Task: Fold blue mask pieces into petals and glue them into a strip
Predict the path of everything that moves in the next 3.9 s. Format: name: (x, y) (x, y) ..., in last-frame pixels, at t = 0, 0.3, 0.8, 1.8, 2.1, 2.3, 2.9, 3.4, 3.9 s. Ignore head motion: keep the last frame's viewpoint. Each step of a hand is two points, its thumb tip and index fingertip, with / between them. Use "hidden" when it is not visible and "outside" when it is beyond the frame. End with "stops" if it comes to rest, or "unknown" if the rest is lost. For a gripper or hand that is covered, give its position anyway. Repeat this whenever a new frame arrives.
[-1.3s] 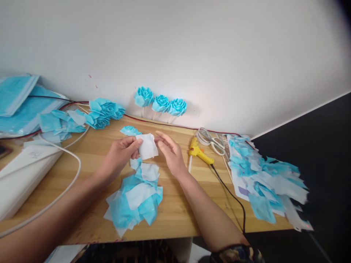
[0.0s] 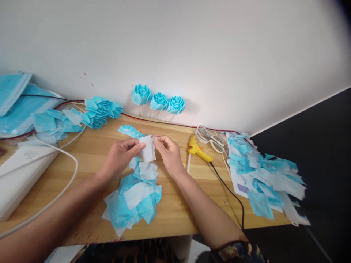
blue and white mask fabric square: (148, 148) (148, 148) (148, 147) (149, 142) (149, 141) (148, 141) (145, 143) (148, 146) (145, 143)
left hand: (145, 145)/(140, 154) (145, 144)/(141, 150) (146, 148)/(141, 156) (144, 144)/(139, 151) (141, 142)/(138, 148) (142, 138)/(139, 148) (143, 140)/(139, 146) (145, 142)/(143, 148) (143, 138)/(140, 145)
right hand: (155, 141)/(155, 144) (156, 139)/(153, 142) (143, 153)/(151, 128) (154, 141)/(152, 135) (154, 141)/(152, 136) (154, 141)/(152, 136) (153, 142)/(151, 140) (148, 149)/(144, 137) (151, 145)/(150, 138)

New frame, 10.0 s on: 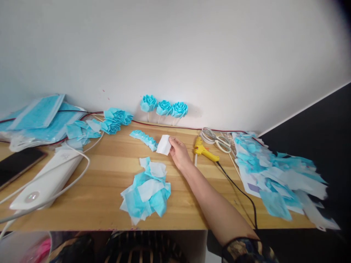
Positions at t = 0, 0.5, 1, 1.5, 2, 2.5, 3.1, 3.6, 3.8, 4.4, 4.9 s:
blue and white mask fabric square: (164, 145) (164, 145) (161, 145) (167, 141) (167, 146) (166, 148) (166, 149) (166, 148) (164, 149) (164, 151) (162, 152)
right hand: (170, 137)/(169, 141) (170, 137)/(169, 141) (169, 138)/(167, 142) (174, 134)/(173, 139) (173, 138)/(173, 144) (172, 140)/(172, 146) (171, 140)/(172, 146) (171, 140)/(172, 146) (171, 141)/(171, 147) (170, 143)/(169, 148) (168, 144)/(167, 149)

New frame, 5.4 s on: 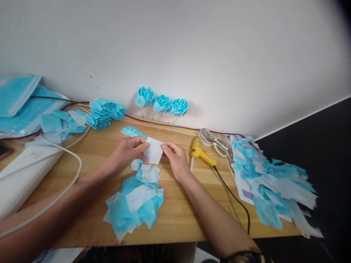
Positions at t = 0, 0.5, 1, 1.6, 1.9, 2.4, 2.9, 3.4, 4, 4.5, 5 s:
left hand: (153, 144)/(149, 150) (153, 143)/(150, 148) (154, 144)/(153, 146) (153, 145)/(152, 145) (156, 148)/(153, 148) (152, 141)/(155, 145) (151, 145)/(150, 150) (151, 149)/(150, 154) (151, 153)/(149, 156) (153, 153)/(150, 157) (157, 155)/(149, 157)
right hand: (162, 145)/(159, 146) (158, 150)/(157, 142) (160, 148)/(160, 140) (166, 144)/(165, 132) (155, 153)/(159, 133) (160, 148)/(161, 134) (160, 148)/(159, 138) (166, 150)/(162, 139) (157, 156)/(155, 155) (157, 156)/(156, 145) (159, 153)/(158, 136)

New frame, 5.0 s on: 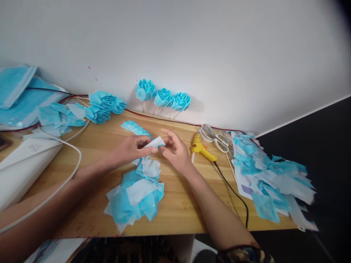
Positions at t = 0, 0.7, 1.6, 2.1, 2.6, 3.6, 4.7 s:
blue and white mask fabric square: (155, 144) (156, 137) (150, 135) (152, 138) (152, 138) (155, 141) (159, 146)
left hand: (158, 149)/(150, 152) (152, 140)/(148, 144) (152, 140)/(144, 149) (152, 143)/(141, 152) (154, 146)/(144, 154) (153, 144)/(144, 150) (150, 142)/(155, 141)
right hand: (160, 148)/(159, 130) (160, 146)/(160, 128) (169, 144)/(163, 132) (159, 148)/(154, 149) (158, 147)/(158, 146) (161, 144)/(159, 128) (163, 146)/(164, 145)

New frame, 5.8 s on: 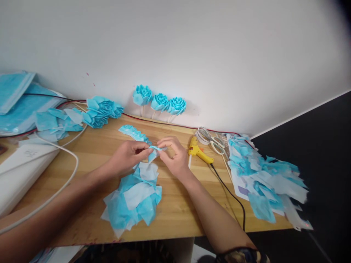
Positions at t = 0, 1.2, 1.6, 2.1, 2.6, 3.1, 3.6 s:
left hand: (153, 150)/(146, 160) (149, 144)/(139, 157) (151, 147)/(143, 157) (152, 145)/(145, 155) (152, 148)/(149, 153) (151, 148)/(149, 152) (154, 151)/(151, 155)
right hand: (160, 149)/(158, 149) (160, 149)/(158, 132) (153, 151)/(153, 138) (154, 152)/(153, 137) (158, 150)/(158, 133) (156, 152)/(156, 136) (156, 149)/(158, 150)

